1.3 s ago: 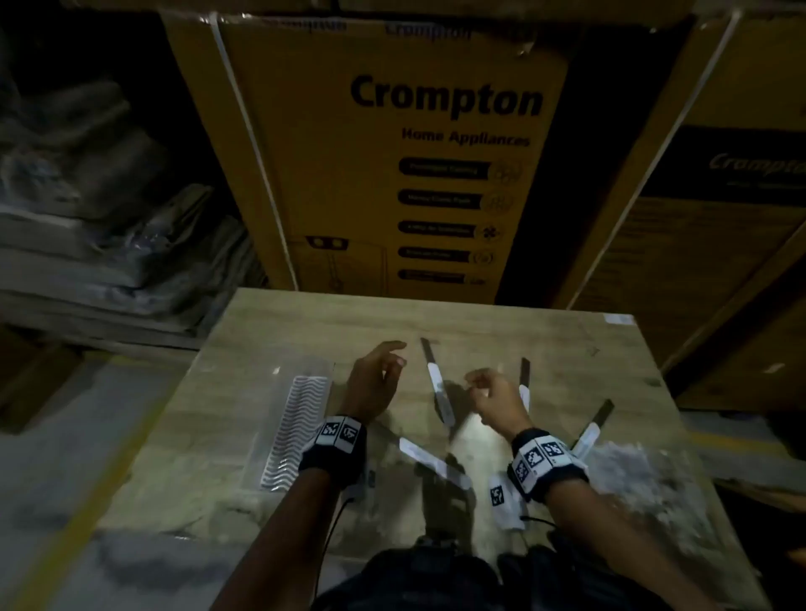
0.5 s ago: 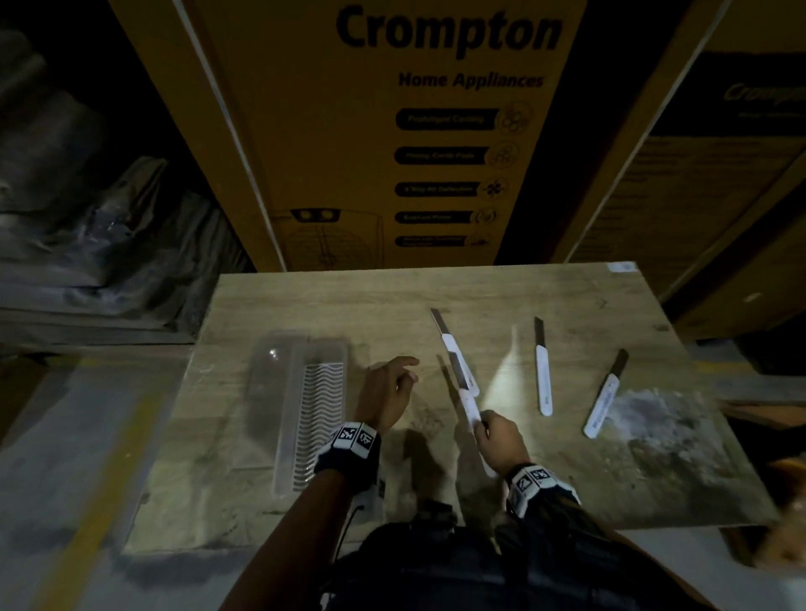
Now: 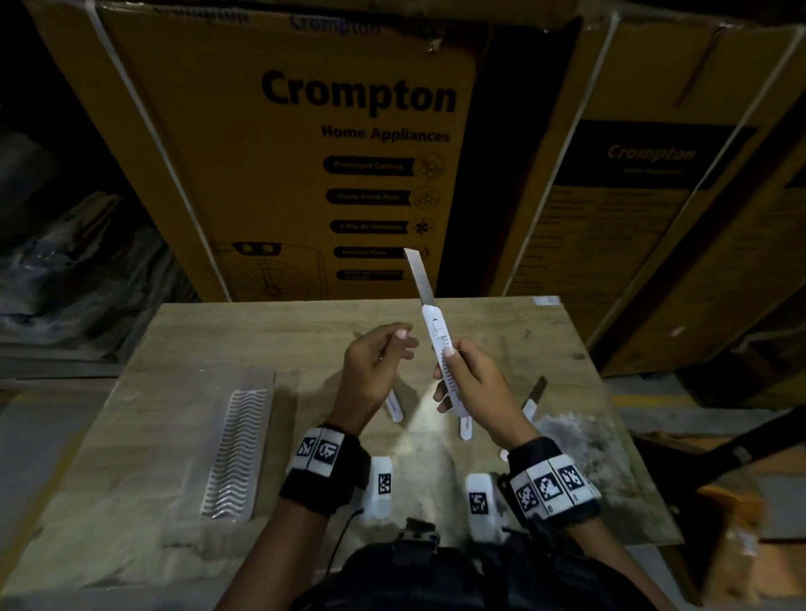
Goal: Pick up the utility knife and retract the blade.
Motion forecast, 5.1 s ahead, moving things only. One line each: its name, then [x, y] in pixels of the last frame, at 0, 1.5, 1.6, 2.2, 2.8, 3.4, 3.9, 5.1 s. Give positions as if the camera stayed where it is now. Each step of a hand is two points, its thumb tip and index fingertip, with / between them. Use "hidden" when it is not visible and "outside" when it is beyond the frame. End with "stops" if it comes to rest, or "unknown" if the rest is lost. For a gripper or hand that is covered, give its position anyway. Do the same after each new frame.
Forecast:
white utility knife: [441, 344] [295, 349] [290, 344] [351, 308] [398, 283] [397, 281] [396, 277] [399, 288]
left hand: [401, 332]/[411, 328] [299, 313]/[310, 309] [294, 305]/[309, 302] [355, 281]/[364, 277] [389, 252]/[396, 251] [383, 256]/[390, 251] [381, 250]/[389, 250] [390, 264]/[395, 256]
right hand: [447, 351]/[439, 360] [331, 332]/[308, 368] [324, 328]/[303, 363] [376, 294]/[357, 341] [407, 279]/[371, 306] [406, 279]/[392, 335] [409, 282]/[391, 341] [413, 296]/[395, 341]

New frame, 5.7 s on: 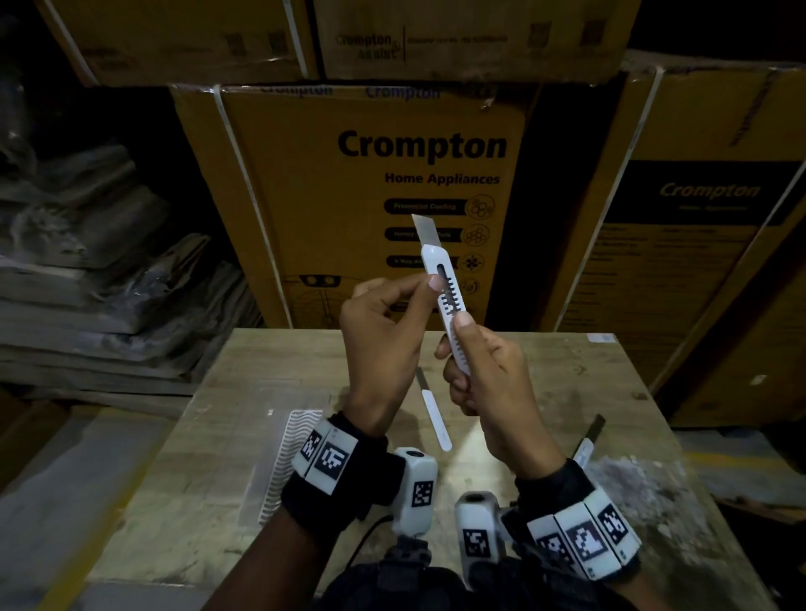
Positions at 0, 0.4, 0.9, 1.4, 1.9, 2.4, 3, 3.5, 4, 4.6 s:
white utility knife: [447, 297] [463, 301] [430, 327] [420, 319] [376, 325] [343, 346] [359, 321] [407, 279] [425, 270] [413, 258]
left hand: [435, 278]/[439, 269] [452, 279]/[453, 270] [420, 290]/[423, 281] [411, 284]/[415, 275] [370, 297]/[378, 290] [336, 311]/[343, 302] [355, 298]/[357, 287] [398, 255]/[397, 240] [405, 240]/[410, 235] [393, 229]/[397, 232]
right hand: [462, 315]/[440, 357] [475, 321]/[456, 361] [449, 338]/[420, 368] [439, 338]/[409, 353] [395, 349]/[369, 372] [361, 360]/[340, 379] [373, 343]/[355, 365] [419, 311]/[393, 319] [439, 296]/[413, 293] [437, 291]/[435, 281]

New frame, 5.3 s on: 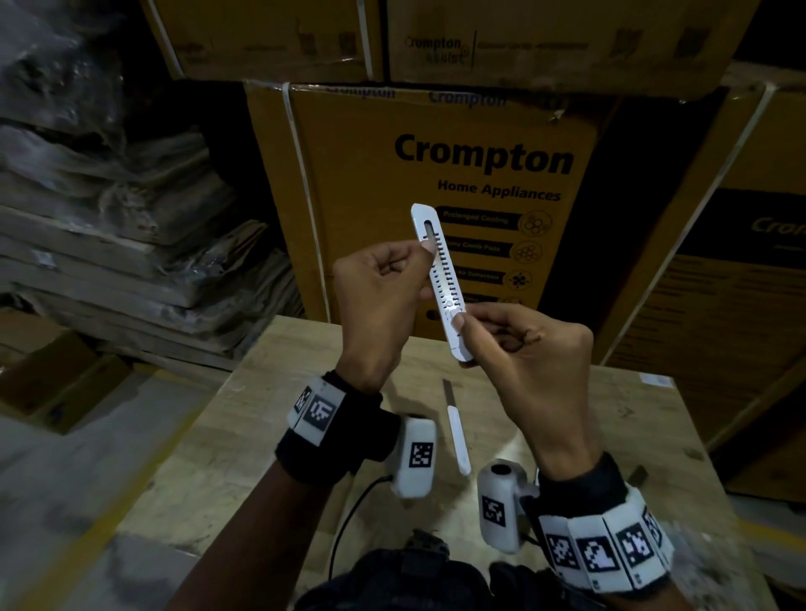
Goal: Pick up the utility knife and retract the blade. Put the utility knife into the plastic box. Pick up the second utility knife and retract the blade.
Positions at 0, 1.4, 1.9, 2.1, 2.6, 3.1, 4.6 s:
white utility knife: [443, 283] [312, 476] [287, 473] [283, 475] [281, 465] [285, 475] [285, 475]
white utility knife: [456, 426] [456, 426] [456, 426] [456, 426] [456, 426] [456, 426] [460, 392]
left hand: [426, 241]/[430, 242] [259, 467]/[264, 450] [261, 479]/[262, 499] [259, 479]/[254, 507] [273, 488]/[280, 462] [380, 470]/[381, 446] [422, 406]/[428, 398]
right hand: [463, 316]/[465, 304] [309, 491]/[318, 496] [288, 483]/[297, 484] [285, 489]/[290, 485] [335, 483]/[323, 482] [468, 494]/[464, 486] [456, 449]/[457, 450]

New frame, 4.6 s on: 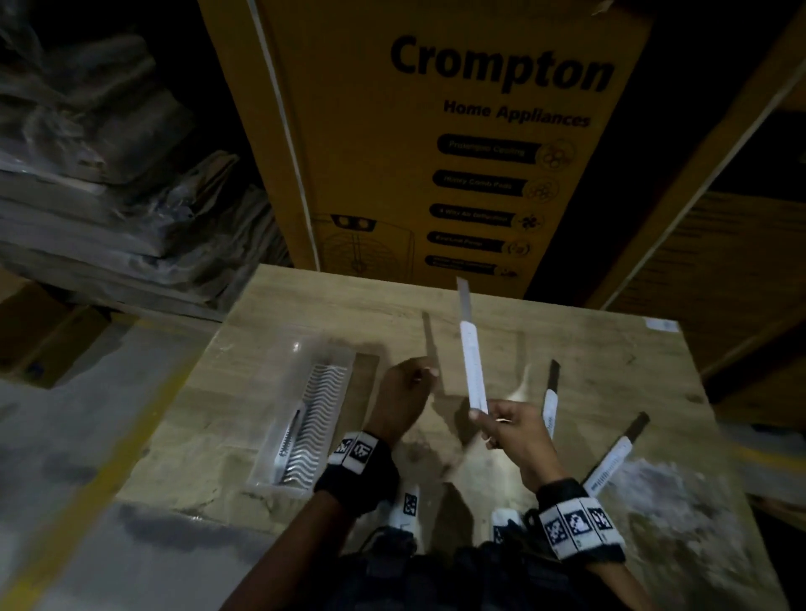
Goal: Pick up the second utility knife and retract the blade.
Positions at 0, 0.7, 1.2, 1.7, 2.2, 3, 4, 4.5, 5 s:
white utility knife: [471, 353] [427, 340] [459, 316] [470, 297] [464, 314] [448, 315] [456, 301] [460, 305] [468, 304]
left hand: [432, 371]/[439, 362] [411, 332]/[414, 338] [443, 312]/[449, 306] [452, 295]/[461, 292] [445, 302]/[452, 301] [424, 298]/[432, 301] [434, 286]/[443, 294] [438, 292]/[448, 291] [453, 292]/[463, 291]
right hand: [469, 413]/[470, 415] [438, 398]/[434, 385] [454, 336]/[452, 332] [477, 299]/[447, 342] [466, 310]/[444, 351] [442, 312]/[423, 346] [458, 308]/[429, 350] [460, 310]/[437, 352] [479, 315]/[444, 347]

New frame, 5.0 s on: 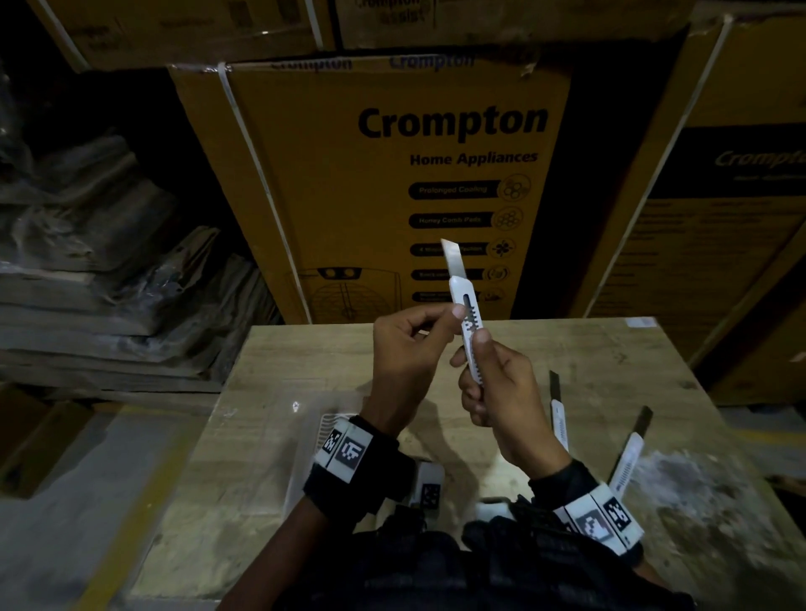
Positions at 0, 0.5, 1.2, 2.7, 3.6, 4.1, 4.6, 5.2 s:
white utility knife: [469, 324] [484, 329] [458, 307] [391, 320] [364, 344] [370, 344] [411, 323] [467, 320]
left hand: [456, 313]/[464, 311] [467, 318]/[476, 313] [438, 297]/[445, 290] [371, 299]/[382, 298] [351, 318]/[357, 311] [356, 316]/[364, 311] [400, 284]/[409, 295] [455, 275]/[456, 294]
right hand: [484, 329]/[457, 364] [492, 337]/[474, 374] [473, 319]/[459, 364] [401, 333]/[373, 346] [379, 364]/[351, 376] [385, 369]/[361, 374] [427, 342]/[392, 334] [483, 349]/[469, 362]

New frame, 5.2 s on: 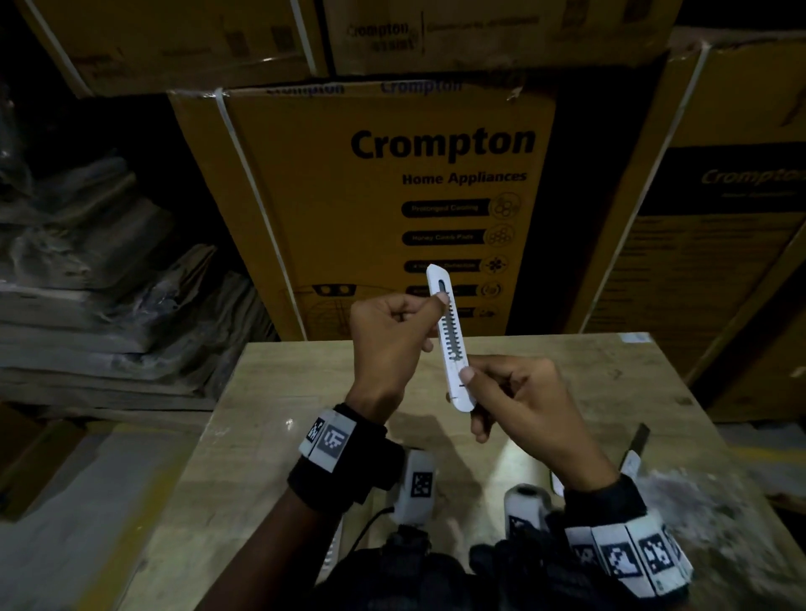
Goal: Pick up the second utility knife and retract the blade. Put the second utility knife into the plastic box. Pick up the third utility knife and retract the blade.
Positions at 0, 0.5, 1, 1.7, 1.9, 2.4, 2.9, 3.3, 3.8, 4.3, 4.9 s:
white utility knife: [451, 338] [448, 342] [399, 361] [323, 446] [333, 470] [311, 512] [313, 517] stops
white utility knife: [557, 484] [557, 484] [557, 484] [557, 484] [557, 484] [557, 484] [557, 484] [557, 484] [557, 484] [541, 445] [485, 399]
left hand: [440, 294]/[441, 311] [436, 302]/[440, 325] [382, 326]/[388, 346] [290, 430]/[303, 448] [286, 478]/[291, 499] [275, 524]/[280, 532] [274, 520]/[280, 518] [325, 494]/[330, 481] [444, 497]/[447, 473] [472, 512]/[476, 491] [458, 424]/[453, 415]
right hand: [468, 367]/[454, 380] [461, 366]/[464, 389] [407, 392]/[400, 404] [333, 477]/[320, 476] [338, 504]/[338, 500] [309, 538]/[315, 534] [322, 526]/[315, 519] [397, 499]/[384, 493] [543, 485]/[542, 470] [558, 486]/[553, 480] [506, 444]/[509, 429]

